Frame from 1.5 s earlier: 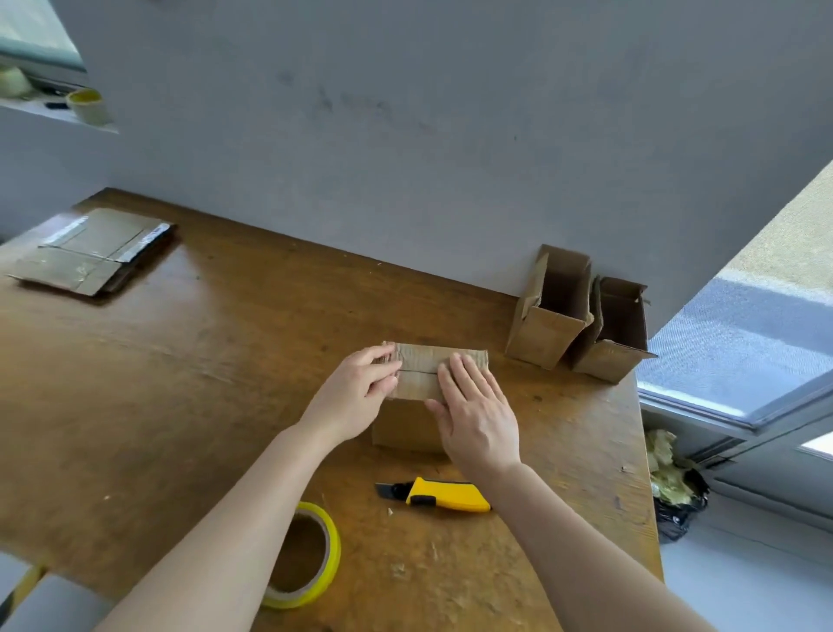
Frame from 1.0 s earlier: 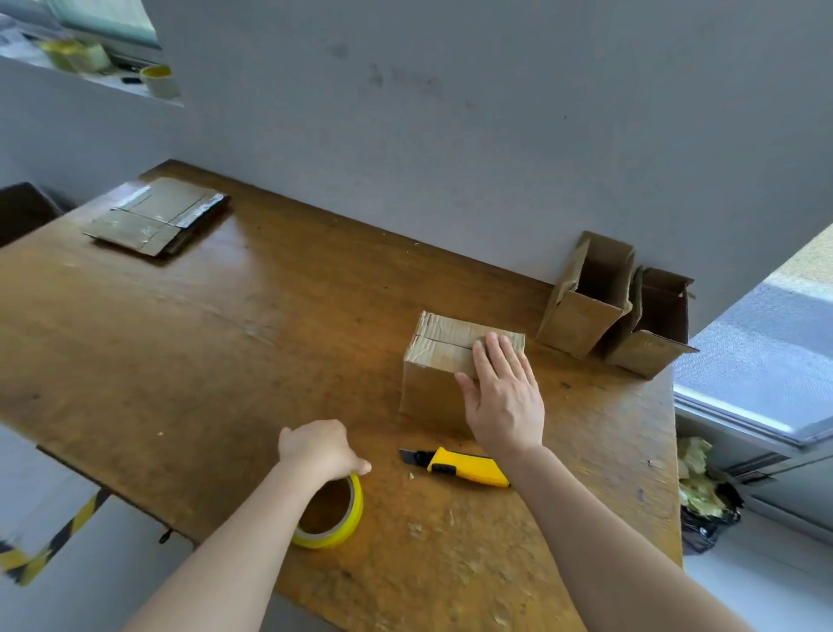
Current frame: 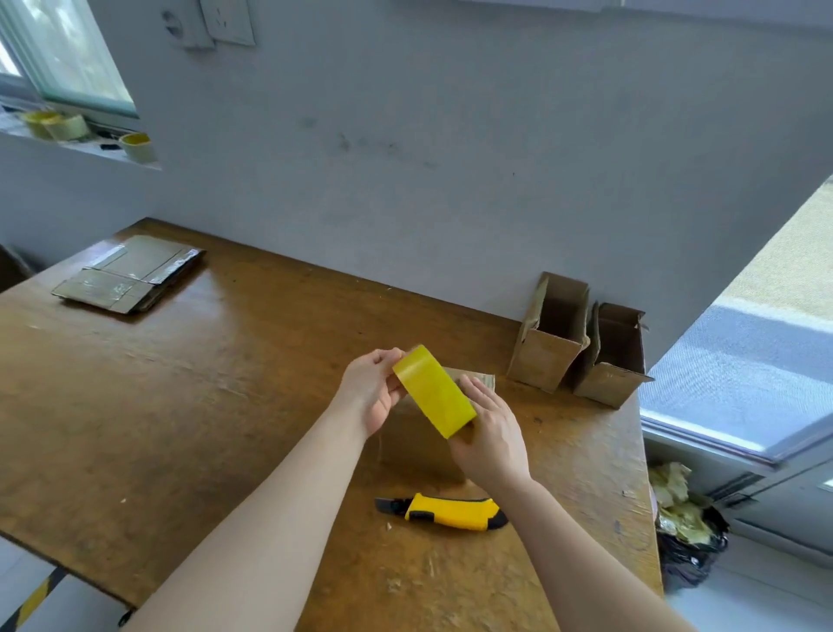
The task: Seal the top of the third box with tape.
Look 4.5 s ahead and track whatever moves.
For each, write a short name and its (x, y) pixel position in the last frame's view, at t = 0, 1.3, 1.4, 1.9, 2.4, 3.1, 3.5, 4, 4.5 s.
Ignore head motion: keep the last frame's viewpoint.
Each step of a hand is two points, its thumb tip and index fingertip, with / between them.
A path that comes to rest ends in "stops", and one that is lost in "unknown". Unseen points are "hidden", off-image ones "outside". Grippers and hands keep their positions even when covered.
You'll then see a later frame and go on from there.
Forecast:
small brown cardboard box: (419, 439) (419, 457) stops
yellow tape roll: (433, 391) (436, 391) (430, 394) (428, 401) (424, 413) (419, 414) stops
left hand: (396, 355)/(404, 360) (397, 397)/(401, 404) (392, 399)/(395, 406) (379, 400)/(386, 411) (384, 408)/(388, 415) (350, 422)/(360, 419) (363, 416)/(370, 421) (370, 417)/(371, 428) (368, 423)/(379, 427)
right hand: (443, 425)/(447, 388) (461, 405)/(471, 395) (452, 409)/(464, 395) (452, 416)/(457, 405) (420, 384)/(432, 406) (398, 400)/(429, 408) (393, 395)/(420, 387) (392, 396)/(422, 398) (394, 397)/(428, 412)

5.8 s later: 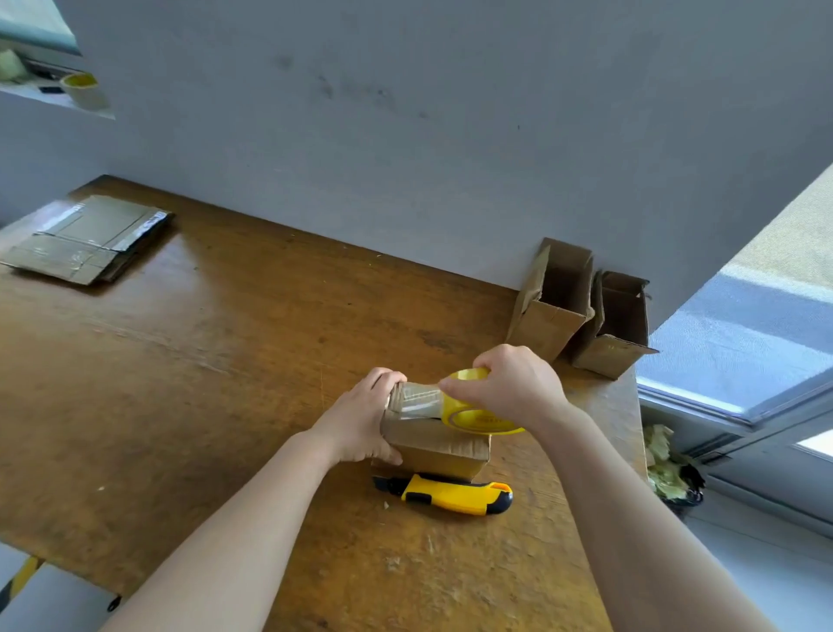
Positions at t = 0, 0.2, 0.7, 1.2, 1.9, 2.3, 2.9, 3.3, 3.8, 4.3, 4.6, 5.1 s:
small brown cardboard box: (433, 433) (433, 434) (429, 433) (437, 431) (438, 430) (432, 427) (432, 420) (370, 370) (367, 363) (368, 361) (366, 361) (359, 358)
yellow tape roll: (482, 403) (482, 405) (494, 410) (532, 425) (527, 446) (528, 448) (503, 456) (418, 432) (424, 457) (411, 442) (406, 444) (396, 444)
left hand: (405, 461)/(408, 379) (406, 465)/(408, 379) (404, 464)/(406, 380) (407, 463)/(406, 381) (410, 466)/(406, 380) (488, 469)/(471, 400) (436, 413)/(395, 368) (386, 375)/(362, 341) (381, 374)/(359, 332) (389, 391)/(363, 328) stops
right hand: (436, 372)/(469, 376) (439, 379)/(470, 386) (463, 365)/(500, 394) (480, 387)/(530, 407) (470, 408)/(511, 409) (467, 410)/(516, 426) (452, 408)/(492, 429) (409, 407)/(405, 416) (394, 413)/(406, 433) (381, 428)/(393, 428) (382, 420)/(390, 429) (379, 421)/(384, 421)

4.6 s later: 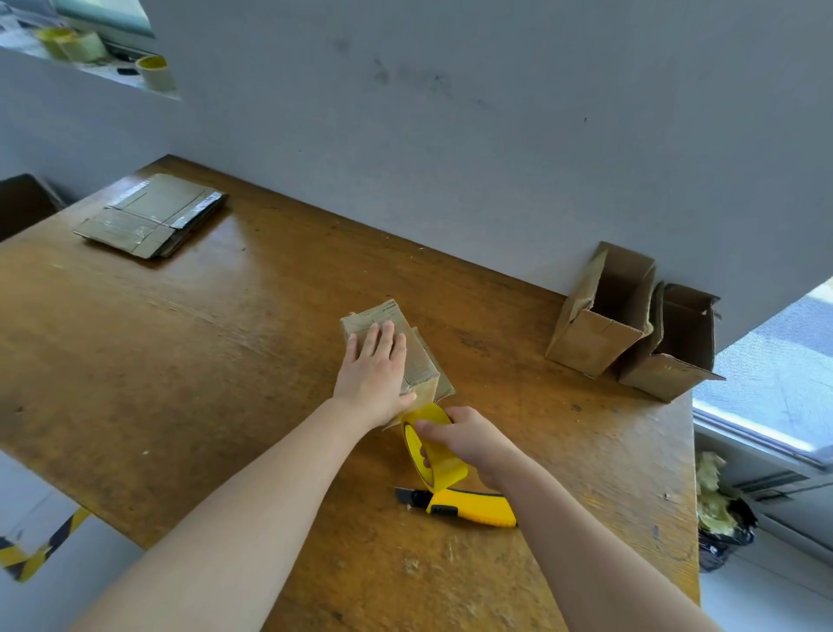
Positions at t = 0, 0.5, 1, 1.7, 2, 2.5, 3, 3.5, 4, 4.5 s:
small brown cardboard box: (402, 362) (395, 359) (396, 359) (396, 359) (396, 359) (396, 359) (396, 359) (396, 359) (392, 330) (397, 331)
yellow tape roll: (435, 447) (425, 445) (420, 448) (398, 439) (382, 433) (385, 437) (382, 439) (378, 439) (381, 439) (355, 466)
yellow and black utility knife: (465, 506) (465, 506) (465, 506) (465, 506) (491, 451) (463, 425) (465, 420) (463, 480) (468, 490) (468, 490)
left hand: (417, 387)/(401, 324) (418, 387)/(404, 326) (379, 401)/(377, 404) (406, 397)/(389, 375) (405, 395)/(387, 367) (409, 401)/(389, 364) (409, 404)/(393, 367) (405, 405)/(394, 365) (410, 404)/(399, 372) (394, 438)/(389, 402)
right hand: (412, 420)/(420, 429) (409, 421)/(415, 420) (405, 434)/(407, 432) (460, 520)/(462, 480) (463, 437)/(473, 441) (423, 397)/(451, 408) (436, 402)/(454, 414) (429, 467)/(459, 450) (407, 384)/(412, 361) (410, 387)/(416, 364)

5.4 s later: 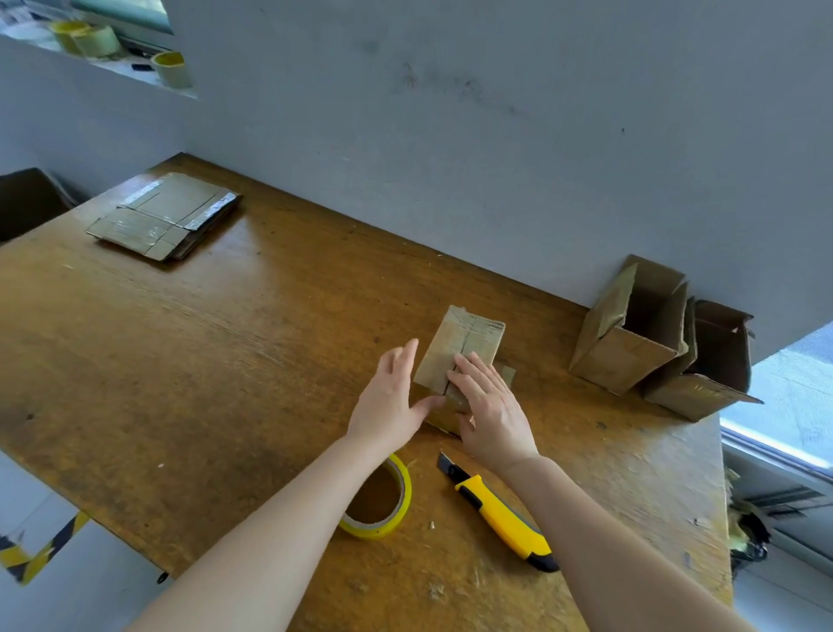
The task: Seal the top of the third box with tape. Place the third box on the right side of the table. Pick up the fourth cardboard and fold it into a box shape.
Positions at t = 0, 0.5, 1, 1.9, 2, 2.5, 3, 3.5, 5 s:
small brown cardboard box: (461, 365) (465, 360) (451, 353) (474, 356) (472, 373) (472, 384) (538, 324) (555, 312) (548, 311)
left hand: (440, 394)/(413, 340) (426, 398)/(433, 343) (432, 385)/(411, 334) (451, 363)/(449, 350) (458, 368)/(453, 369) (438, 382)/(428, 357) (518, 299)/(517, 281) (525, 307)/(526, 268) outside
right hand: (458, 415)/(447, 371) (454, 420)/(453, 378) (468, 409)/(491, 354) (476, 376)/(484, 357) (458, 398)/(456, 377) (528, 413)/(530, 386) (585, 322)/(590, 310) (593, 314)/(601, 300) (13, 289)/(21, 241)

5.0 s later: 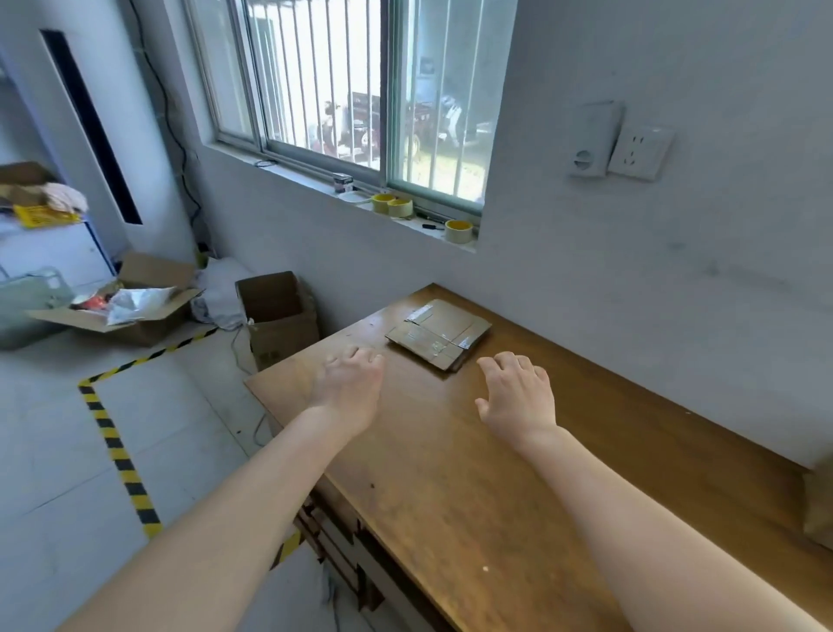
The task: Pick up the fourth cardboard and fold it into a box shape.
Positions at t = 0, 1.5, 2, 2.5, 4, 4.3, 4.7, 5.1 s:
brown cardboard carton with old tape strips: (439, 332) (452, 377) (473, 384) (563, 425) (761, 576) (734, 557) (702, 549) (666, 534)
left hand: (372, 380)/(380, 357) (404, 330)/(391, 330) (420, 347)/(414, 340) (519, 421)/(517, 408) outside (810, 521)/(818, 549) (792, 493)/(795, 511) (772, 467)/(726, 430)
right hand: (476, 394)/(480, 361) (447, 350)/(470, 355) (488, 365)/(498, 360) (623, 451)/(641, 449) outside outside outside outside

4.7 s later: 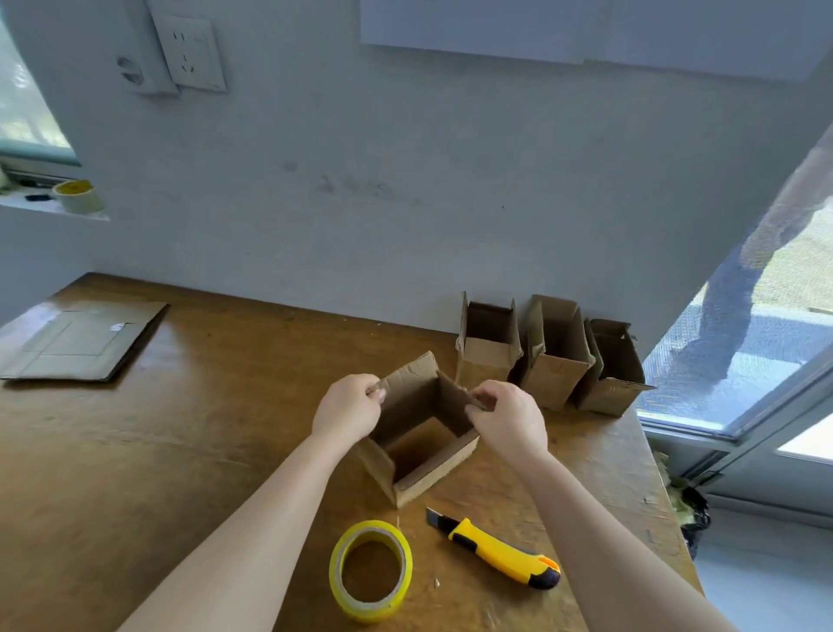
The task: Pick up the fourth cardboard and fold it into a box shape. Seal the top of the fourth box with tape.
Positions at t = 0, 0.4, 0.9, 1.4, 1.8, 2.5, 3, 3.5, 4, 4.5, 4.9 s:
yellow tape roll: (371, 571) (371, 571) (371, 571) (371, 571) (371, 571) (371, 571) (371, 571) (371, 578) (397, 440) (382, 414) (396, 403)
brown cardboard carton with old tape strips: (416, 433) (394, 430) (390, 437) (392, 437) (392, 437) (386, 443) (385, 444) (384, 444) (386, 456) stops
left hand: (382, 386)/(383, 402) (366, 370)/(330, 350) (356, 416)/(361, 412) (381, 432)/(370, 425) (381, 474)/(368, 428) (352, 422)/(347, 403) (350, 425)/(344, 405) (357, 524)/(372, 518) (371, 415)/(367, 395) (360, 399)/(361, 406) (345, 375)/(365, 396)
right hand: (470, 405)/(469, 389) (450, 409)/(440, 384) (425, 413)/(419, 410) (425, 425)/(433, 406) (422, 402)/(421, 405) (410, 415)/(414, 379) (396, 422)/(406, 408) (401, 423)/(406, 403) (412, 418)/(404, 405) (366, 379)/(379, 404) (368, 388)/(388, 394)

